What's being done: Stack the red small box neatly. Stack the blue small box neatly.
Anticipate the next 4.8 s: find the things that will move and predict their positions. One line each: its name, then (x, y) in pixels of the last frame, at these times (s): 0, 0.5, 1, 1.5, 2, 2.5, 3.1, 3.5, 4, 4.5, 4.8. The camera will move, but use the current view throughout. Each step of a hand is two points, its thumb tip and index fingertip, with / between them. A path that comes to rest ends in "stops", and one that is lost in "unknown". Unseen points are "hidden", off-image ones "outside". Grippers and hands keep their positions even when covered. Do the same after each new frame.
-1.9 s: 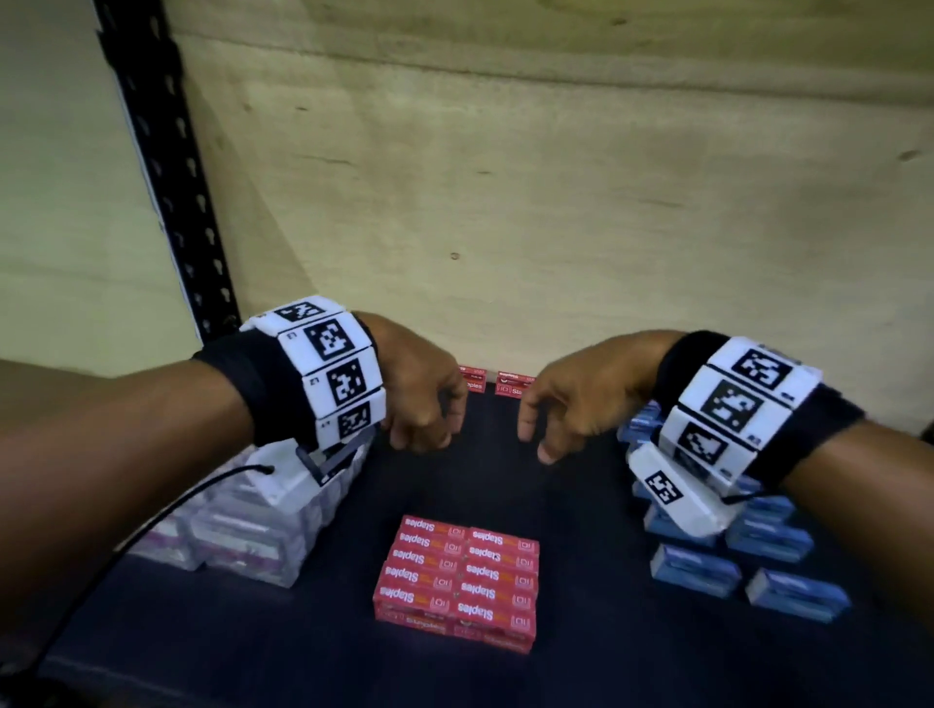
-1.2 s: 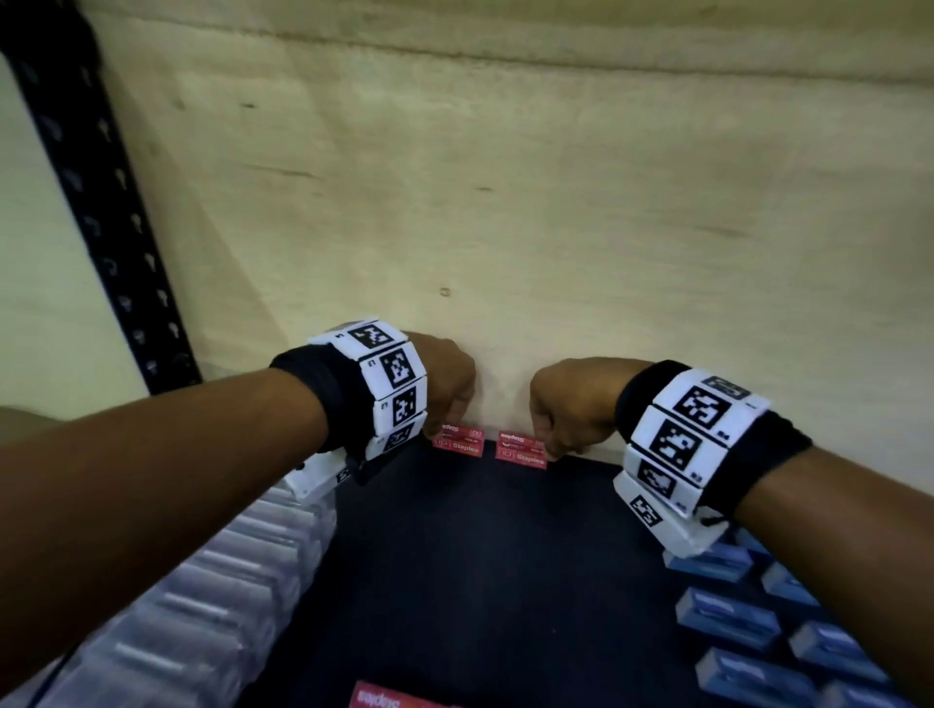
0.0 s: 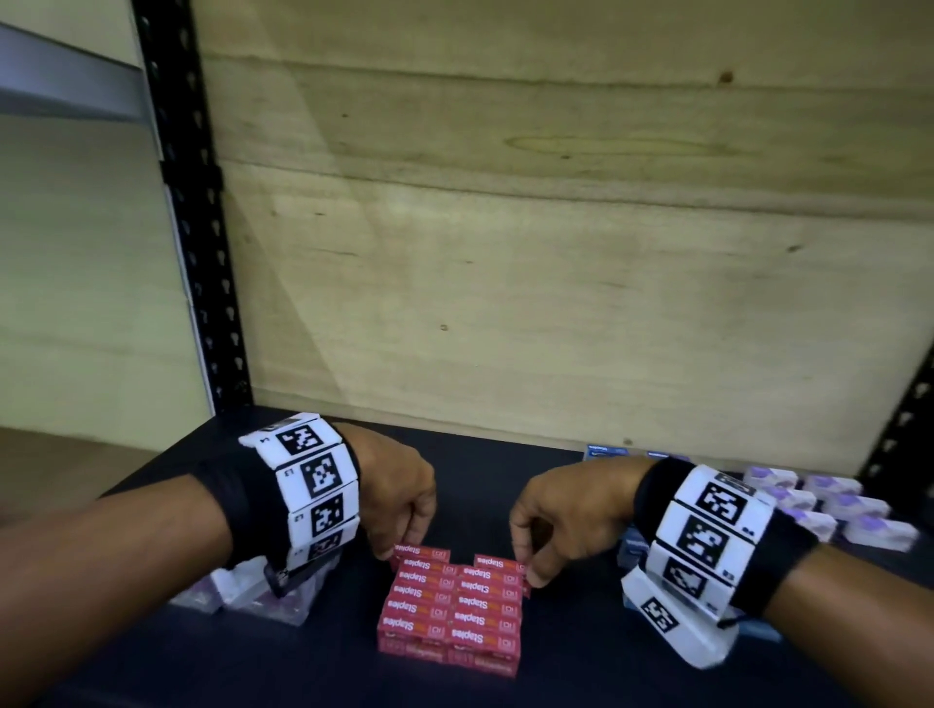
blue staples box: (658, 597) (658, 597) (658, 597) (658, 597) (658, 597) (658, 597) (689, 641) (681, 666) (685, 678) stops
blue staples box: (747, 615) (747, 615) (747, 615) (747, 615) (747, 615) (747, 615) (774, 665) (765, 686) (767, 697) stops
left hand: (389, 551)/(414, 544) (401, 545)/(427, 556) (418, 552)/(438, 557) (417, 550)/(436, 557) (446, 537)/(481, 520) (652, 580)/(646, 545) (669, 622)/(663, 616) (673, 671)/(671, 657) (666, 687)/(677, 662) (668, 690)/(677, 665) (682, 700)/(677, 647)
right hand: (529, 585)/(518, 570) (528, 578)/(506, 568) (513, 574)/(495, 565) (515, 575)/(494, 566) (568, 553)/(512, 541) (769, 604)/(762, 577) (794, 669)/(797, 658) (786, 700)/(783, 688) outside/(784, 695) outside/(785, 695) outside/(787, 687)

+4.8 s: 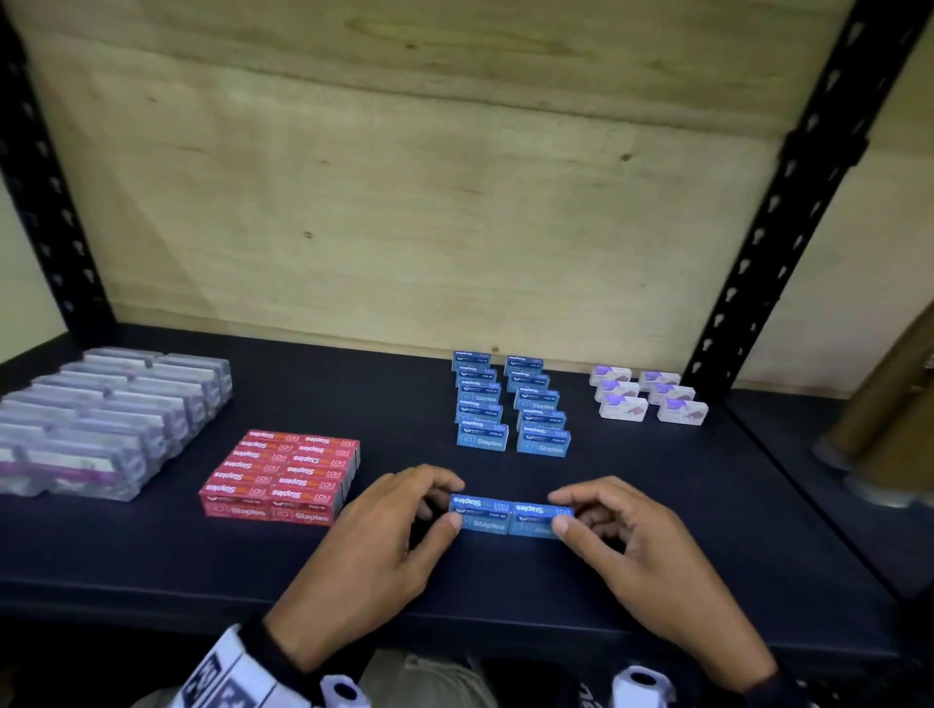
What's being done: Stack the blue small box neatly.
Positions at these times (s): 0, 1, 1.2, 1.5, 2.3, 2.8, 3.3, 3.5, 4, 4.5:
blue staples box: (482, 435) (482, 435) (487, 433) (485, 434) (459, 492) (466, 491) (484, 494) stops
blue staples box: (543, 441) (543, 441) (542, 441) (541, 440) (561, 504) (561, 503) (540, 502) stops
left hand: (464, 524)/(468, 487) (475, 426)/(471, 405) (480, 430)/(473, 414) (476, 428)/(468, 418) (455, 492)/(459, 479) (453, 536)/(468, 493) (491, 533)/(491, 495) (495, 536)/(495, 499) (486, 539)/(496, 489) (485, 418)/(482, 391)
right hand: (555, 525)/(551, 508) (560, 434)/(562, 419) (556, 436)/(552, 423) (561, 439)/(558, 431) (586, 505)/(578, 495) (564, 548)/(550, 506) (536, 541)/(525, 500) (531, 541)/(524, 502) (535, 544)/(524, 494) (570, 425)/(565, 407)

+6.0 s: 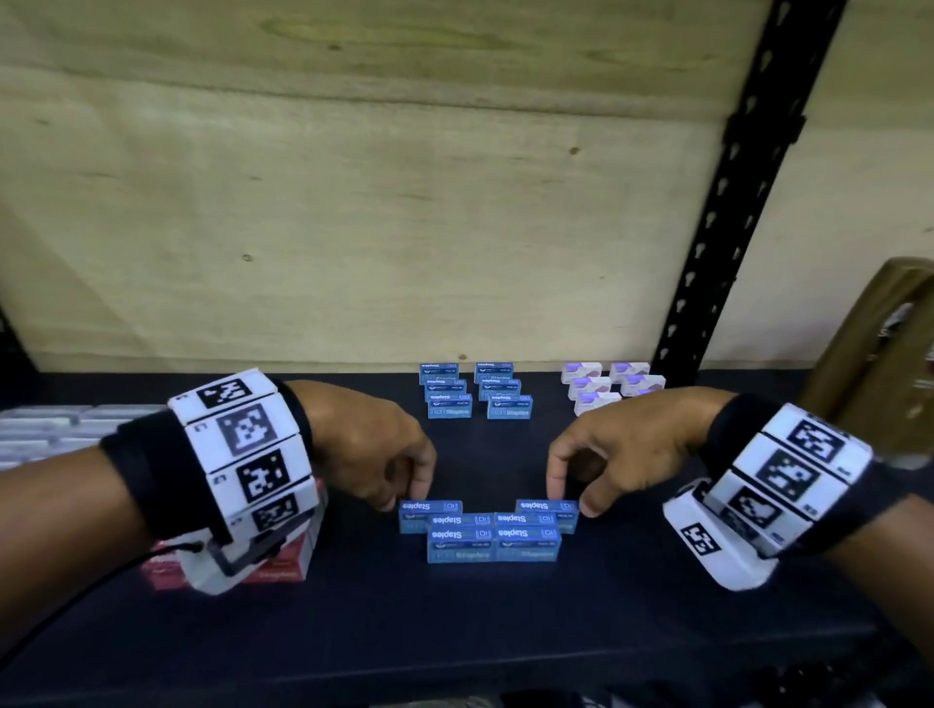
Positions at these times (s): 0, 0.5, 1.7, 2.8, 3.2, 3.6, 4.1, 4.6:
blue staples box: (430, 514) (440, 512) (462, 507) stops
blue staples box: (547, 512) (534, 509) (523, 506) stops
blue staples box: (450, 406) (450, 406) (450, 406) (449, 423) (438, 476) (439, 498) (445, 499) (462, 494)
blue staples box: (509, 407) (509, 407) (509, 407) (507, 427) (515, 474) (530, 492) (528, 496) (521, 493)
left hand: (399, 501)/(424, 502) (423, 506)/(448, 504) (448, 486)/(462, 480) (435, 421)/(432, 412) (421, 473)/(421, 466) (418, 501)/(421, 491) (429, 488)/(458, 488) (441, 492)/(462, 488)
right hand: (581, 516)/(553, 506) (561, 512)/(537, 507) (541, 490)/(528, 482) (528, 431)/(528, 424) (540, 475)/(535, 464) (559, 500)/(550, 489) (555, 496)/(536, 494) (545, 497)/(526, 495)

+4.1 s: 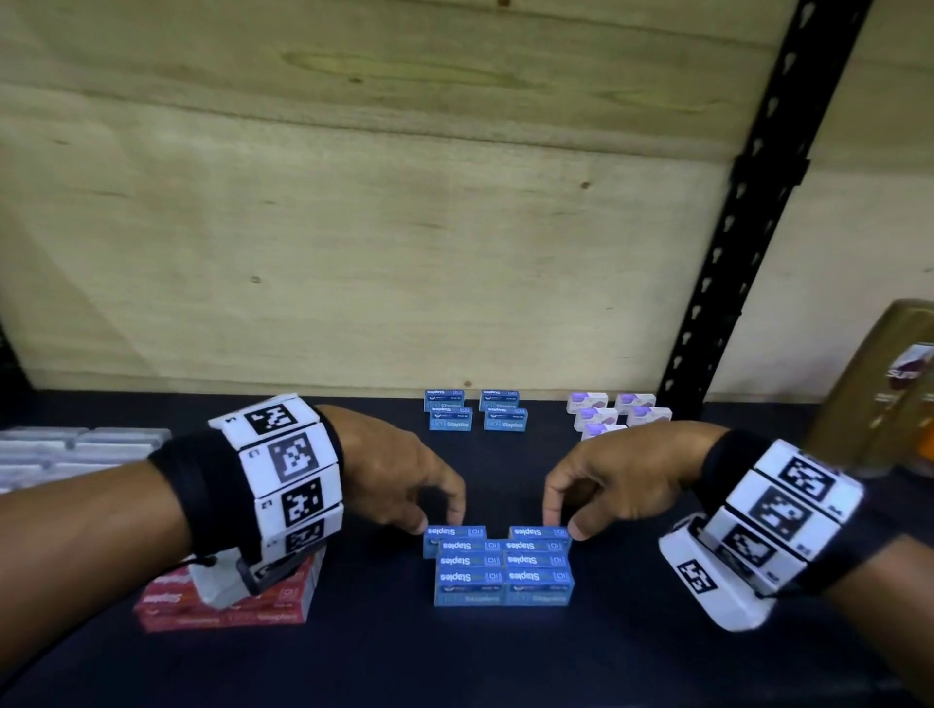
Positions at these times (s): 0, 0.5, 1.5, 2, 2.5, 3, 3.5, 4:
blue staples box: (450, 419) (450, 419) (450, 419) (450, 417) (446, 476) (450, 517) (454, 523) (469, 519)
blue staples box: (505, 419) (505, 419) (505, 419) (503, 420) (513, 473) (542, 520) (538, 522) (528, 519)
left hand: (437, 525)/(466, 524) (449, 529)/(470, 525) (440, 410)/(443, 388) (438, 416)/(438, 408) (435, 480)/(432, 467) (437, 520)/(439, 504) (432, 517)/(453, 513) (449, 517)/(467, 513)
right hand: (566, 536)/(547, 532) (556, 537)/(536, 533) (528, 412)/(525, 398) (517, 422)/(517, 414) (528, 479)/(527, 467) (557, 530)/(551, 517) (568, 525)/(543, 520) (554, 526)/(529, 520)

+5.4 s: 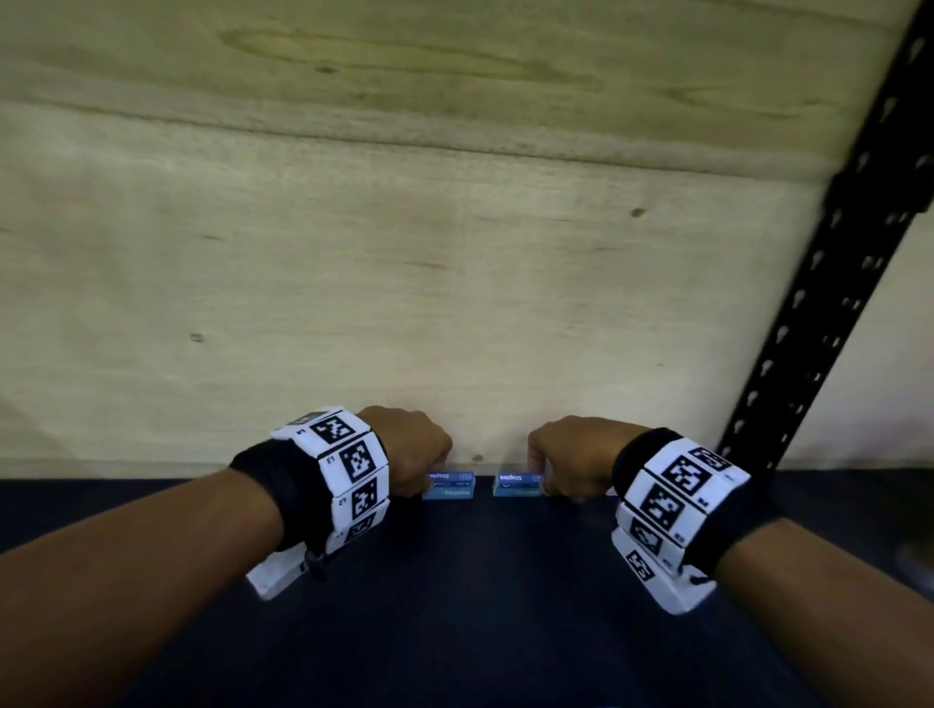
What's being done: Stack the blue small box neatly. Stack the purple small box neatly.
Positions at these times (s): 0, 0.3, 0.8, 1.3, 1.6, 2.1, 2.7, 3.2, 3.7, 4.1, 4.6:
blue staples box: (450, 485) (452, 537) (454, 676) outside outside (484, 705) stops
blue staples box: (518, 485) (531, 520) (582, 663) (598, 700) (586, 697) (579, 695) (576, 693) stops
purple and white small box: hidden hidden hidden hidden hidden hidden hidden (680, 562) (672, 539) (683, 565) outside
purple and white small box: hidden hidden hidden hidden hidden hidden hidden (749, 548) (727, 531) (743, 549) (836, 707)
left hand: (429, 484)/(425, 467) (437, 534)/(433, 520) (431, 685)/(432, 648) outside/(449, 688) outside/(466, 690) (457, 705)/(486, 685) (466, 700)/(487, 679) (615, 575)/(590, 557) (660, 538)/(639, 510) (669, 561)/(651, 537) outside/(744, 687)
right hand: (544, 486)/(544, 479) (555, 527)/(559, 520) (617, 673)/(606, 648) outside/(609, 700) (627, 705)/(594, 698) (608, 689)/(581, 689) (601, 689)/(574, 689) (735, 523)/(724, 519) (752, 545)/(722, 508) (757, 552)/(741, 532) outside/(840, 699)

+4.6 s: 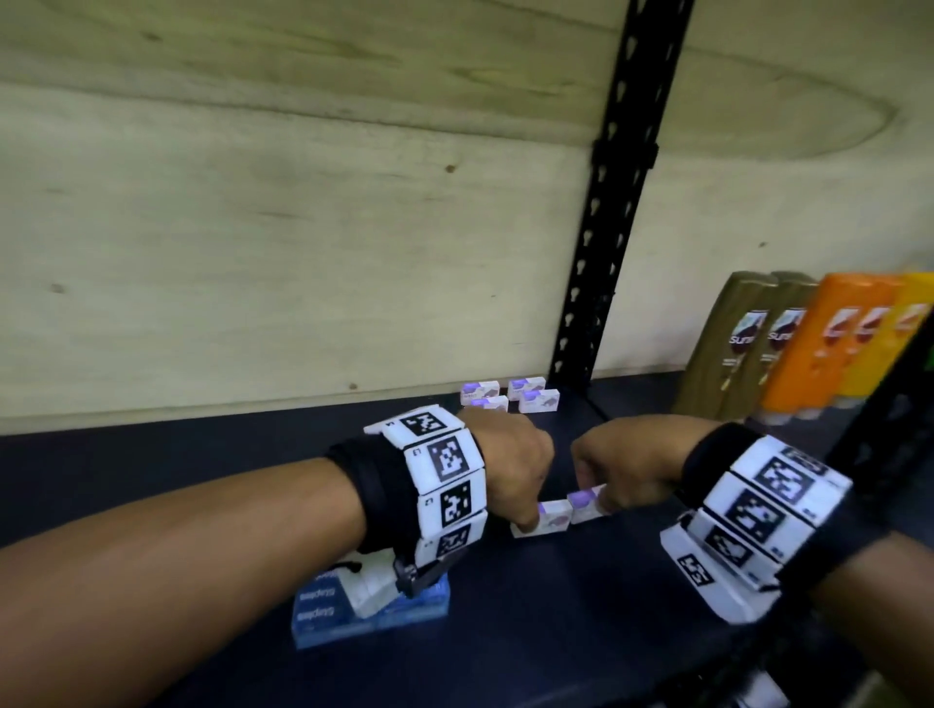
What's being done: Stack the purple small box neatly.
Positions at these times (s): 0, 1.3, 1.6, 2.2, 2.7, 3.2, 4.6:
purple and white small box: (541, 518) (563, 550) stops
purple and white small box: (587, 504) (619, 537) stops
purple and white small box: (487, 404) (487, 404) (487, 404) (490, 410) (523, 478) (532, 528) (575, 529)
purple and white small box: (539, 400) (539, 400) (539, 400) (537, 401) (582, 466) (619, 513) (608, 520)
left hand: (536, 520)/(523, 497) (551, 530)/(524, 499) (501, 426)/(479, 412) (475, 411)/(463, 400) (514, 473)/(504, 456) (521, 534)/(508, 510) (579, 557)/(552, 534)
right hand: (605, 503)/(591, 498) (615, 501)/(589, 466) (584, 409)/(569, 396) (558, 403)/(553, 391) (610, 458)/(592, 448) (654, 514)/(636, 500) (626, 557)/(598, 527)

